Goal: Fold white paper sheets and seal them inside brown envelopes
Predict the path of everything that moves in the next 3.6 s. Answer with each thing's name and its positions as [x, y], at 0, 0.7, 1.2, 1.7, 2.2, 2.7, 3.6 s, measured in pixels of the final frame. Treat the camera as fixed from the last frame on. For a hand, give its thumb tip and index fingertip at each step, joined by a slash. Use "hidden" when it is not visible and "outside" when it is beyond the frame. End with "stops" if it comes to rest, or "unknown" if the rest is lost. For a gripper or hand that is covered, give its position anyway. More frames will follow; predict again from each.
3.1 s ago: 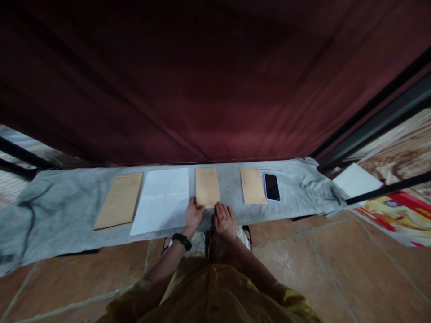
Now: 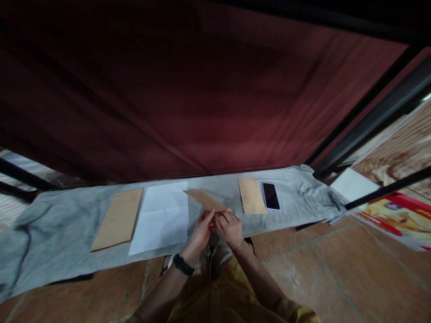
left hand: [214, 210]/[216, 212] [211, 219]/[209, 220] [203, 220]/[200, 216] [214, 236]/[214, 224] [214, 236]/[214, 222] [213, 237]/[210, 222] [213, 243]/[211, 223]
right hand: [217, 219]/[213, 216] [221, 232]/[216, 222] [218, 232]/[215, 222] [218, 233]/[215, 222] [218, 231]/[217, 220] [224, 230]/[223, 219] [217, 234]/[217, 221]

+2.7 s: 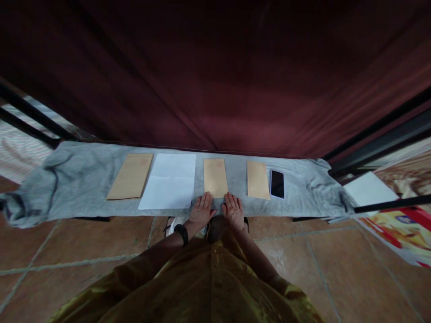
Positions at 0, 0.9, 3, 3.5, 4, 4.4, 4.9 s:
brown envelope: [215, 178] [216, 178] [260, 179] stops
left hand: [214, 210]/[213, 197] [212, 215]/[213, 197] [224, 205]/[223, 205] unknown
right hand: [225, 206]/[226, 196] [218, 208]/[219, 196] [257, 190]/[258, 193] [260, 190]/[255, 195] [261, 188]/[255, 195] [262, 193]/[254, 198] [276, 199]/[271, 199]

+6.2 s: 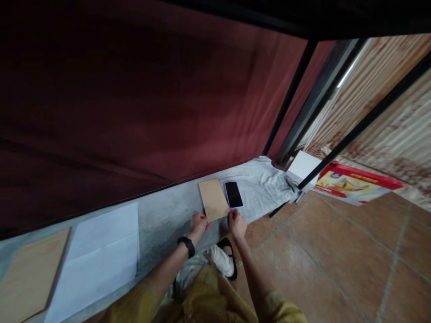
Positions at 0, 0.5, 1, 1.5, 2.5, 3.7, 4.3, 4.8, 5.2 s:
white paper sheet: [98, 256] [98, 256] [98, 256] [98, 256] [91, 264] [139, 264] [145, 253] [129, 197] [156, 220]
left hand: [208, 220]/[208, 219] [209, 219]/[209, 216] [208, 219]/[209, 217] [204, 226]/[205, 224] [110, 302]/[105, 286] [148, 312]/[159, 297] [116, 242]/[122, 243] [91, 217]/[91, 219] [134, 247]/[143, 239]
right hand: [232, 213]/[230, 215] [234, 213]/[231, 216] [233, 213]/[231, 215] [235, 215]/[235, 214] [186, 251]/[184, 238] [161, 241]/[166, 239] [166, 233]/[170, 228] [164, 192]/[167, 189] [196, 225]/[184, 217]

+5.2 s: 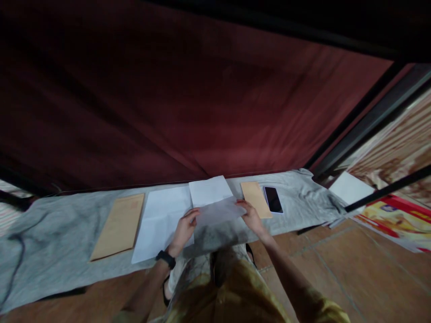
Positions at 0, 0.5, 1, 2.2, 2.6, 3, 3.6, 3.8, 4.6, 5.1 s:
white paper sheet: [215, 202] [218, 215] [217, 213] [217, 212] [218, 212] [219, 214] [223, 220] [221, 220] [219, 212] [222, 227]
left hand: [195, 220]/[202, 215] [195, 231]/[205, 227] [224, 223]/[222, 210] [223, 240]/[223, 225] [216, 245]/[223, 232] [219, 246]/[226, 238] [199, 248]/[207, 239] [197, 242]/[208, 235] [201, 227]/[201, 233] [205, 244]/[210, 242]
right hand: [244, 216]/[235, 206] [246, 236]/[236, 228] [236, 225]/[232, 216] [226, 228]/[226, 215] [229, 233]/[227, 220] [239, 247]/[232, 233] [244, 238]/[239, 239] [245, 236]/[244, 241] [241, 220]/[239, 221] [240, 232]/[237, 231]

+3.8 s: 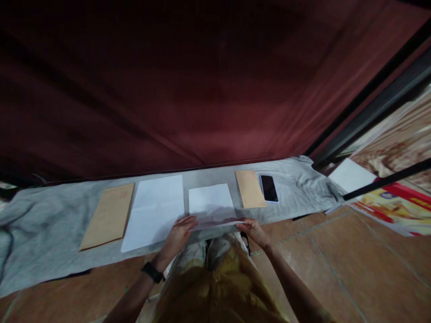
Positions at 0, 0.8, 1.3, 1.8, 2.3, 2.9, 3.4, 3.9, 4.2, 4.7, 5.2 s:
white paper sheet: [212, 210] [210, 202] [213, 217] [212, 205] [211, 189] [210, 183] [215, 215] [214, 212] [213, 204] [213, 200] [212, 198]
left hand: [188, 232]/[199, 225] [192, 218]/[192, 223] [196, 234]/[201, 231] [190, 219]/[193, 220] [186, 189]/[178, 200] [183, 183]/[182, 186] [189, 230]/[203, 222] [196, 238]/[206, 231] [197, 213]/[196, 218] [196, 202]/[194, 206] [194, 205]/[194, 209]
right hand: [236, 226]/[235, 230] [234, 210]/[232, 211] [231, 222]/[229, 221] [237, 211]/[233, 212] [236, 188]/[236, 194] [237, 179]/[235, 183] [234, 220]/[227, 217] [232, 234]/[226, 226] [233, 210]/[233, 216] [232, 202]/[234, 205] [231, 199]/[234, 201]

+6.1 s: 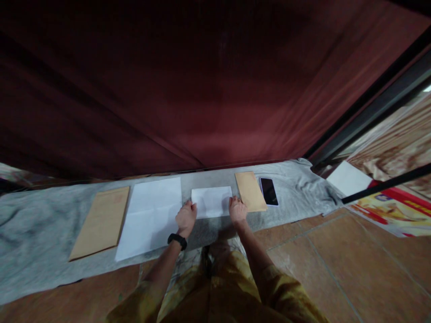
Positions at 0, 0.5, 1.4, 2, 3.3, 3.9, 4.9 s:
left hand: [194, 205]/[191, 207] [195, 205]/[191, 205] [195, 205]/[192, 205] [192, 205]/[189, 204] [205, 212]/[200, 201] [205, 212]/[201, 201] [211, 203]/[209, 192]
right hand: [232, 199]/[234, 201] [232, 199]/[234, 201] [214, 210]/[215, 200] [213, 211]/[216, 200] [219, 210]/[222, 198] [208, 205]/[208, 195] [218, 201]/[219, 191]

